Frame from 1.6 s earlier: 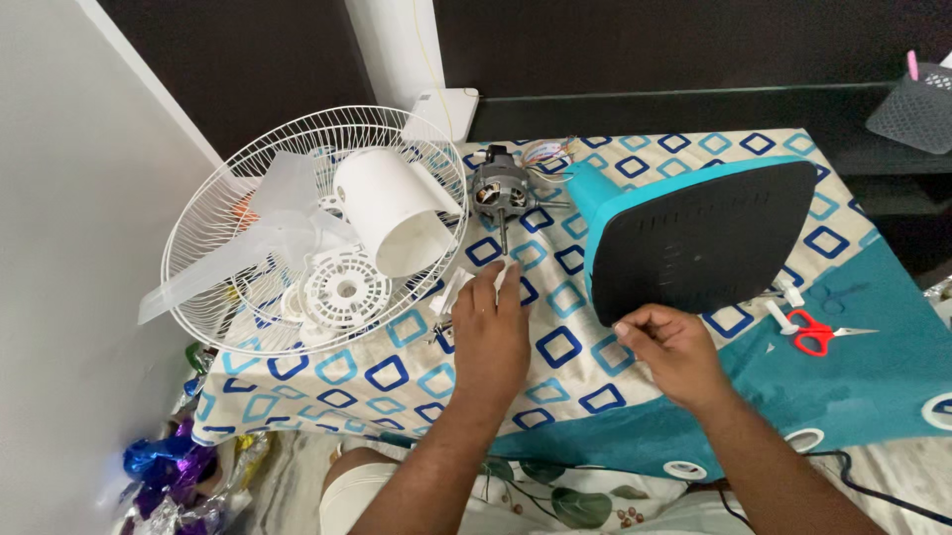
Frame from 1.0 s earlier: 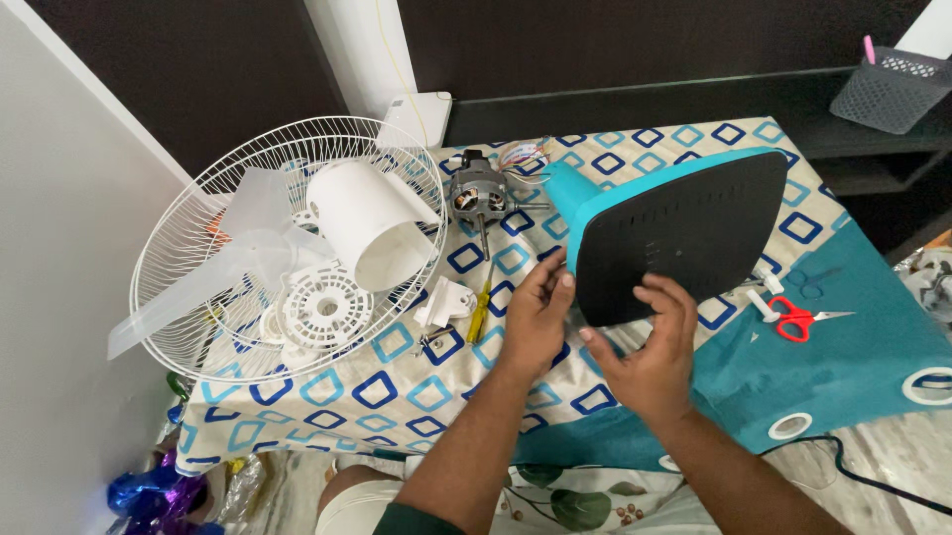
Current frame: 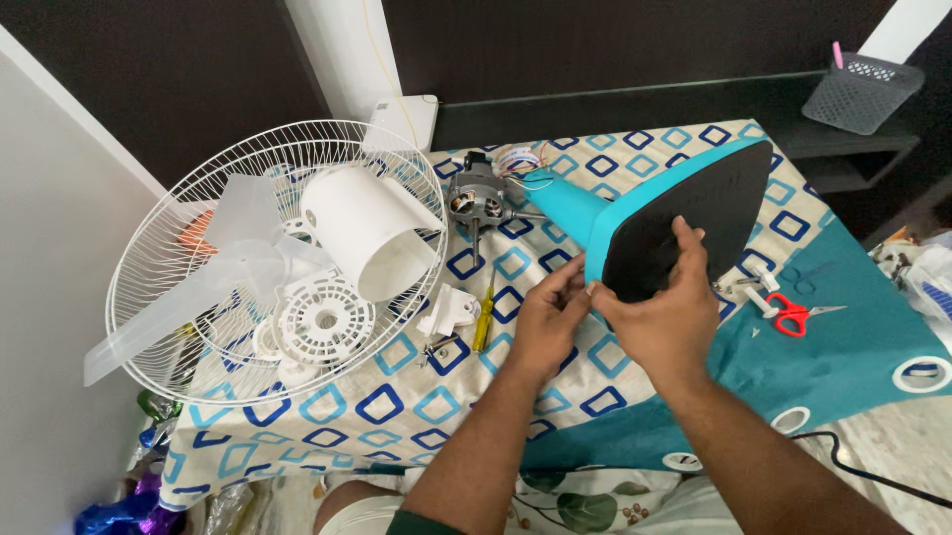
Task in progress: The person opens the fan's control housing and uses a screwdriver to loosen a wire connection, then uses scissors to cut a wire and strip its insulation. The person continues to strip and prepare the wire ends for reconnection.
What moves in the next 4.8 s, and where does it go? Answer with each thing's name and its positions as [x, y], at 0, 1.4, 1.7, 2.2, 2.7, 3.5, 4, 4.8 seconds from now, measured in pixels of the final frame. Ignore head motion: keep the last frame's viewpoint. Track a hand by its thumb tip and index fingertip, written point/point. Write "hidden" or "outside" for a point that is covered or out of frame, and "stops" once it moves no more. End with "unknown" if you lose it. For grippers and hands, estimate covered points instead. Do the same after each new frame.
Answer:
teal fan base housing: [622, 208] [610, 201] [611, 197] [629, 200] [659, 218] [649, 233] [640, 240] [635, 249]
black base cover plate: [692, 220] [665, 241] [663, 240] [664, 244] [694, 279] [808, 186] [773, 184] [762, 207]
left hand: [592, 292]/[594, 252] [606, 305]/[567, 284] [593, 300]/[561, 278] [608, 311]/[594, 287] [597, 315]/[608, 293] [584, 298]/[534, 249] [545, 287]/[524, 252] [550, 291]/[509, 259]
right hand: [596, 285]/[687, 220] [673, 276]/[737, 227] [666, 273]/[739, 231] [670, 279]/[731, 229] [759, 257]/[773, 254] [859, 228]/[847, 219] [773, 233]/[781, 237] [643, 322]/[656, 312]

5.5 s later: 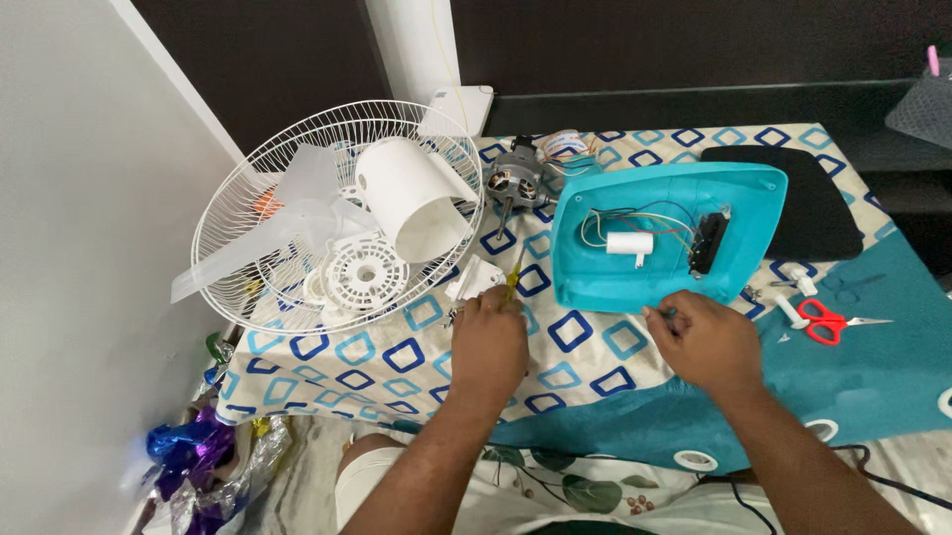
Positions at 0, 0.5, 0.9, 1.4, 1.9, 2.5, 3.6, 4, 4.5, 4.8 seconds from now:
yellow screwdriver: [513, 278] [525, 325] [570, 337] [729, 333] [716, 332] [658, 324] [663, 304] [651, 295] [643, 313] [644, 315]
left hand: [519, 322]/[515, 307] [517, 358]/[519, 330] [550, 371]/[544, 358] [631, 299]/[619, 258] [633, 294]/[647, 251] [634, 290]/[645, 255] [644, 282]/[647, 253] [644, 272]/[639, 256] stops
right hand: [645, 313]/[665, 312] [647, 316]/[668, 313] [650, 336]/[657, 327] [741, 304]/[714, 317] [724, 319]/[696, 321] [661, 301]/[637, 310] [655, 295]/[657, 299] [637, 302]/[645, 306] [654, 329]/[629, 317] [641, 323]/[637, 325]

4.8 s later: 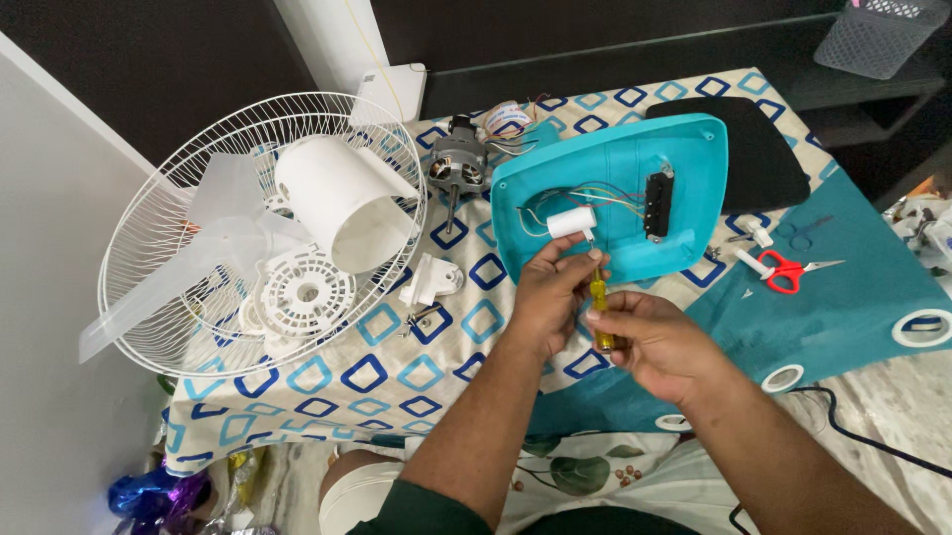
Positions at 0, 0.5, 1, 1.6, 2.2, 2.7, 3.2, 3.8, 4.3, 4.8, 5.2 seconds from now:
yellow screwdriver: [599, 299] [598, 298] [599, 298] [600, 295] [595, 293] [602, 293] [603, 288] [594, 294] [649, 281] [637, 257] [643, 254]
left hand: [595, 254]/[589, 236] [599, 260]/[589, 235] [595, 258]/[586, 232] [594, 257]/[588, 230] [594, 260]/[588, 230] [595, 262]/[589, 229] [598, 257]/[590, 230] [587, 257]/[588, 237] [578, 246]/[590, 243] [627, 293]/[624, 293] [597, 254]/[597, 226]
right hand: [598, 309]/[594, 311] [581, 319]/[596, 307] [601, 309]/[588, 309] [618, 303]/[588, 300] [608, 308]/[583, 304] [602, 298]/[595, 304] [608, 301]/[594, 298] [607, 304]/[584, 298] [629, 299]/[626, 291] [631, 261]/[633, 245] [636, 260]/[636, 248]

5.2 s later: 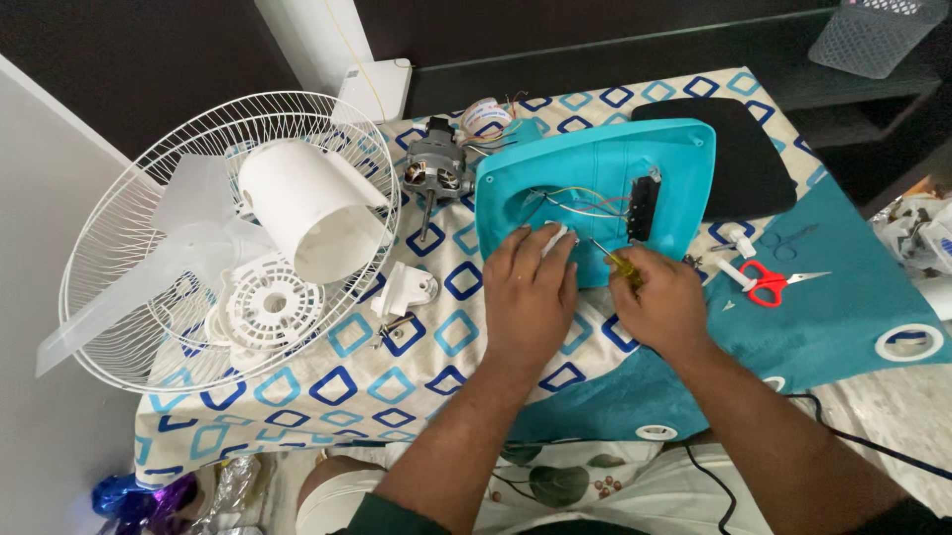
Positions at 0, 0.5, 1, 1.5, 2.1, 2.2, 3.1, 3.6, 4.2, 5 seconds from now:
yellow screwdriver: [620, 265] [618, 266] [616, 268] [614, 264] [604, 293] [605, 299] [610, 295] [609, 296] [608, 301] [611, 290]
white cylindrical capacitor: [556, 238] [559, 241] [577, 266] [568, 256] [582, 299] [592, 299] [595, 290] [594, 292] [590, 301] [593, 303]
thin black and white wires: [502, 233] [523, 220] [539, 210] [539, 221] [541, 262] [546, 264] [553, 273] stops
left hand: [571, 266]/[570, 238] [575, 250]/[575, 234] [580, 246]/[566, 251] [579, 255]/[566, 251] [578, 306]/[571, 301] [587, 307]/[585, 300] [580, 298]/[584, 296] [577, 298]/[583, 300] [557, 295]/[566, 300] [369, 344]/[361, 343]
right hand: [614, 270]/[614, 258] [615, 271]/[617, 260] [614, 271]/[614, 259] [613, 271]/[613, 258] [576, 333]/[579, 274] [576, 327]/[576, 277] [582, 318]/[583, 277] [579, 321]/[582, 279] [579, 325]/[578, 286] [584, 312]/[590, 287]

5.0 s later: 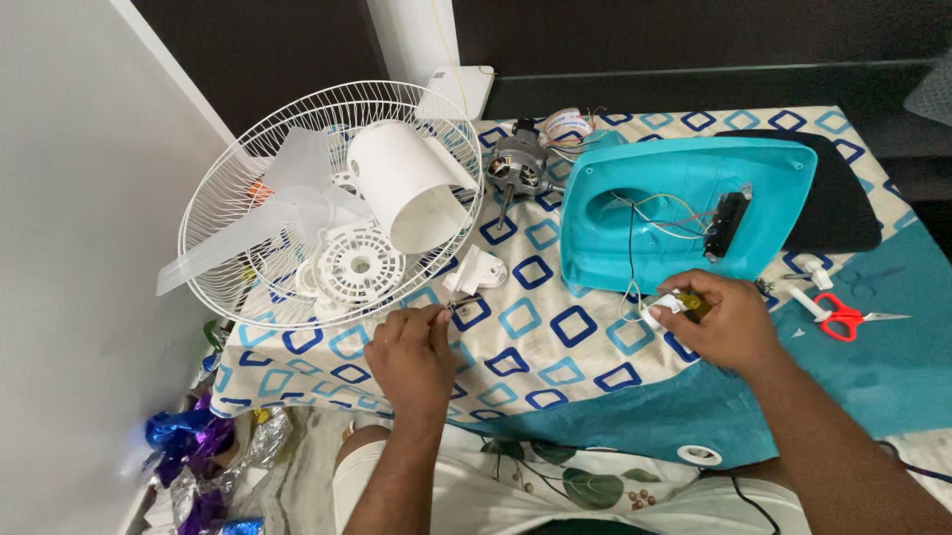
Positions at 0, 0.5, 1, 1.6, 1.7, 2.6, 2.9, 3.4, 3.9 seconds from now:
yellow screwdriver: [684, 299] [683, 300] [680, 303] [679, 322] [677, 324] [663, 283] [681, 273] stops
left hand: [448, 312]/[440, 310] [424, 322]/[424, 311] [457, 331]/[451, 313] [638, 291]/[624, 269] [634, 295]/[624, 276] [638, 299]/[625, 274] [635, 296]/[630, 291] [633, 299]/[632, 295] [633, 301]/[631, 302]
right hand: [654, 316]/[662, 293] [655, 315]/[663, 293] [654, 313]/[662, 296] [645, 347]/[656, 315] [647, 353]/[656, 318] [638, 290]/[636, 287] [648, 283]/[644, 283] [651, 284]/[650, 288] [651, 284]/[650, 288]

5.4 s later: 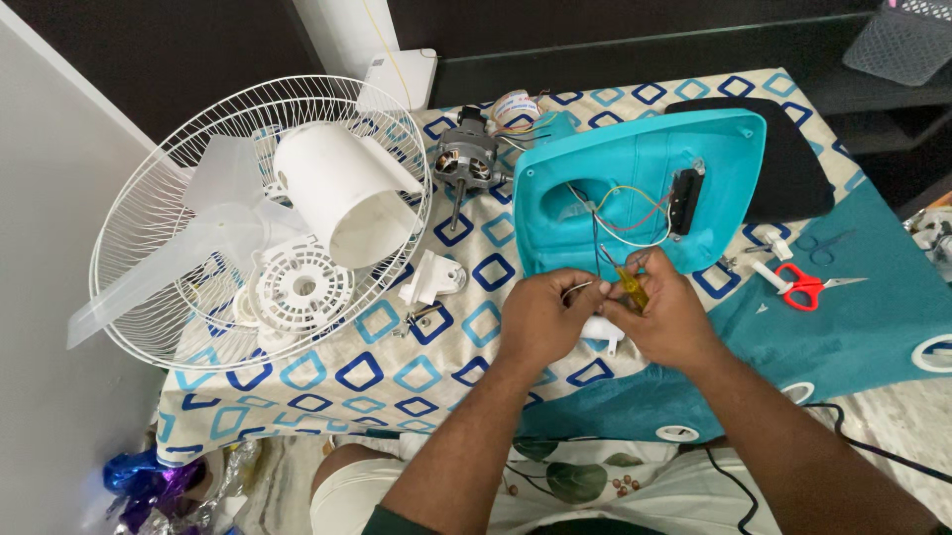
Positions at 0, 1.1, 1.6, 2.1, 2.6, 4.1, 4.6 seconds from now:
yellow screwdriver: [628, 282] [641, 278] [624, 280] [623, 281] [636, 278] [671, 307] [671, 307]
red-handled scissors: [809, 287] [809, 287] [809, 287] [809, 287] [809, 287] [737, 307] [660, 340]
thin black and white wires: [595, 270] [571, 257] [581, 265] stops
left hand: [605, 289]/[596, 288] [580, 268]/[577, 275] [590, 273]/[588, 283] [588, 274]/[580, 284] [590, 277]/[586, 286] [589, 283]/[586, 274] [591, 284]/[590, 267]
right hand: [602, 305]/[622, 274] [617, 310]/[628, 283] [600, 301]/[601, 295] [613, 304]/[609, 301] [616, 287]/[638, 269] [734, 314]/[734, 301] [654, 374]/[660, 351]

